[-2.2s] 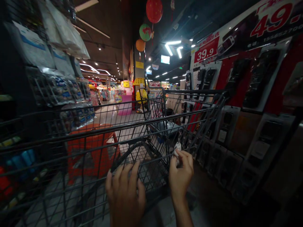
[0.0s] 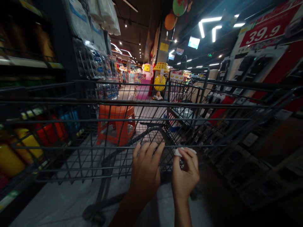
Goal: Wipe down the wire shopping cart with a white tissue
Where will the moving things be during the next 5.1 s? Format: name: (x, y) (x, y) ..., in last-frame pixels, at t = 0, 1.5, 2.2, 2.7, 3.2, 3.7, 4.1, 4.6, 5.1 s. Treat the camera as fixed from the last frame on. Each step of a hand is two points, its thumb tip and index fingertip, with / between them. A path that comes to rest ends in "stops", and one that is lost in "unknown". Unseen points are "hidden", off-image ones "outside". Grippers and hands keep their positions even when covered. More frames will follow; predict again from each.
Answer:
crumpled white tissue: (182, 151) (176, 171) (172, 169) (176, 171) (179, 172) (159, 178) (151, 179) (183, 176) (182, 174)
black wire shopping cart: (147, 129) (150, 128) (151, 125) (157, 126) (160, 125) (158, 124) (158, 124) (161, 125) (161, 124)
left hand: (154, 160)/(164, 145) (145, 177)/(150, 163) (145, 175)/(147, 161) (144, 174)/(148, 160) (144, 174)/(149, 158) (144, 175)/(149, 160) (143, 175)/(149, 160) (145, 175)/(148, 160) (156, 186)/(162, 172)
right hand: (179, 155)/(177, 150) (178, 177)/(173, 170) (172, 171)/(171, 167) (144, 182)/(140, 179) (180, 174)/(177, 171) (160, 181)/(159, 178) (152, 182)/(148, 179) (184, 176)/(182, 174) (182, 175)/(182, 171)

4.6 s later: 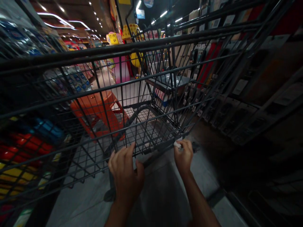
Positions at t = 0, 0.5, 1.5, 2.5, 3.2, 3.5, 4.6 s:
crumpled white tissue: (178, 144) (177, 143) (192, 141) (188, 147) (176, 155) (191, 155) (196, 138)
black wire shopping cart: (137, 102) (139, 102) (135, 107) (134, 109) (134, 109) (132, 109) (131, 113)
left hand: (136, 159)/(134, 145) (152, 163)/(155, 149) (150, 169)/(153, 152) (144, 176)/(148, 157) stops
right hand: (179, 144)/(176, 143) (177, 143)/(176, 140) (190, 142)/(190, 139) (189, 149)/(186, 143) (178, 155)/(174, 153) (191, 156)/(189, 155) (198, 144)/(196, 138)

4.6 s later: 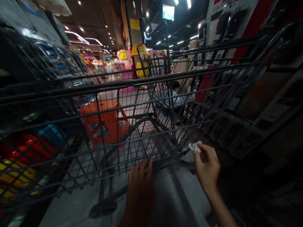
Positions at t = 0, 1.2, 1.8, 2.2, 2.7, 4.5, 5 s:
crumpled white tissue: (195, 147) (189, 143) (200, 124) (199, 130) (177, 136) (163, 136) (160, 130)
black wire shopping cart: (138, 121) (141, 121) (141, 120) (141, 121) (141, 122) (130, 125) (125, 125)
left hand: (146, 180)/(151, 163) (144, 177)/(150, 160) (146, 177)/(151, 159) (145, 177)/(153, 159) (150, 177)/(154, 159) (167, 175)/(173, 172) (134, 160)/(129, 146)
right hand: (197, 152)/(195, 147) (195, 148)/(190, 144) (201, 130)/(197, 125) (202, 138)/(199, 132) (182, 141)/(175, 136) (169, 141)/(161, 139) (167, 138)/(156, 133)

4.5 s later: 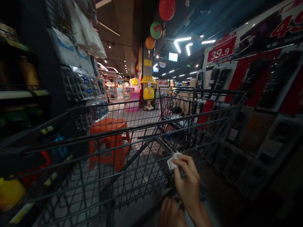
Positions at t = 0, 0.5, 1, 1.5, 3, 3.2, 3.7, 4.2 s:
crumpled white tissue: (173, 161) (172, 155) (159, 171) (162, 158) (152, 160) (156, 167) (159, 118) (153, 119)
left hand: (174, 208)/(181, 206) (145, 184)/(143, 168) (144, 184)/(142, 167) (145, 184)/(143, 168) (144, 188)/(142, 170) (141, 192)/(141, 176) (117, 151)/(114, 132) (116, 147)/(115, 124)
right hand: (179, 167)/(172, 163) (178, 163)/(170, 158) (166, 175)/(156, 173) (168, 166)/(159, 162) (160, 167)/(150, 161) (164, 169)/(155, 165) (167, 124)/(158, 115) (159, 122)/(154, 120)

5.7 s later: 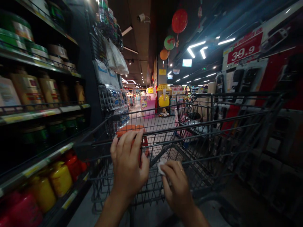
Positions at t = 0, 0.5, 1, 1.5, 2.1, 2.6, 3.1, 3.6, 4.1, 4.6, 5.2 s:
crumpled white tissue: (161, 167) (193, 169) (187, 171) (207, 161) (190, 181) (217, 157) (215, 152) (205, 141) (183, 170) (182, 158) (185, 140)
black wire shopping cart: (168, 149) (168, 147) (169, 145) (169, 144) (169, 146) (170, 145) (171, 145) (169, 142) (160, 141) (166, 138) (160, 135)
right hand: (169, 173)/(159, 169) (195, 172)/(190, 168) (188, 177)/(184, 173) (206, 166)/(204, 163) (193, 186)/(188, 182) (220, 165)/(216, 158) (216, 157)/(212, 152) (206, 141)/(202, 141) (182, 171)/(180, 170) (181, 160)/(180, 158) (186, 144)/(185, 139)

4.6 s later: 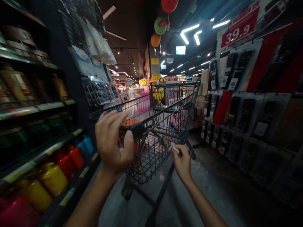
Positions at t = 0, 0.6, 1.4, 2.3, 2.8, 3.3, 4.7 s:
crumpled white tissue: (174, 148) (176, 131) hidden hidden hidden hidden hidden
black wire shopping cart: (152, 131) (148, 128) (141, 127) (144, 135) (148, 138) (156, 133) (167, 119)
left hand: (131, 133)/(131, 116) (139, 122)/(143, 127) (144, 128)/(138, 130) unknown
right hand: (173, 150)/(172, 148) (178, 135)/(177, 130) (169, 114)/(158, 110) (166, 115)/(156, 116) (190, 111)/(180, 107) (178, 116)/(164, 110) (240, 132)/(218, 121)

